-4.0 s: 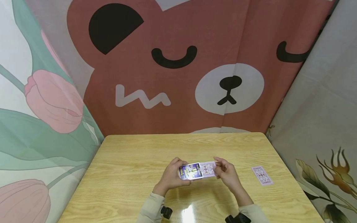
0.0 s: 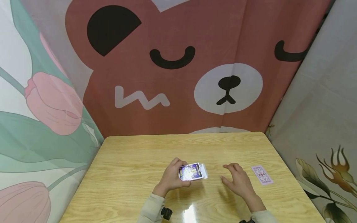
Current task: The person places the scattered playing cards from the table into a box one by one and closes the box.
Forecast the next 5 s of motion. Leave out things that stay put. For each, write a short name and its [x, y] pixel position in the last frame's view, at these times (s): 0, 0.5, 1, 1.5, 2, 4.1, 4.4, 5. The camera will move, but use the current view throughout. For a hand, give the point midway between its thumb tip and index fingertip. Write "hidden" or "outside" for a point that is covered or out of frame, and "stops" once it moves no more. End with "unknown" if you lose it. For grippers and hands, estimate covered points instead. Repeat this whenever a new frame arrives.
right hand: [224, 173] [234, 173] [246, 174] [258, 175] [264, 179] unknown

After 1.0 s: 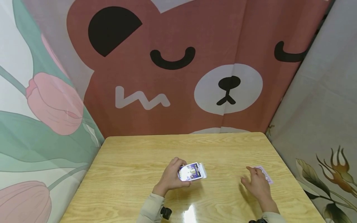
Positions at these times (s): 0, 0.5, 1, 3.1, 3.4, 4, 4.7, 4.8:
pink-backed playing card: [264, 174] [264, 174] [261, 175] hidden hidden [263, 173] [258, 172] [256, 171]
right hand: [246, 174] [258, 175] [264, 179] unknown

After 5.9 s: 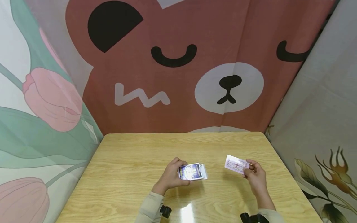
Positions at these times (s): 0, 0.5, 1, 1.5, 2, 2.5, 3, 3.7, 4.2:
pink-backed playing card: [237, 165] [228, 164] [221, 166] [214, 167] [212, 168] [211, 171] stops
right hand: [247, 165] [237, 164] [230, 164] [223, 165] [221, 166] [221, 168] stops

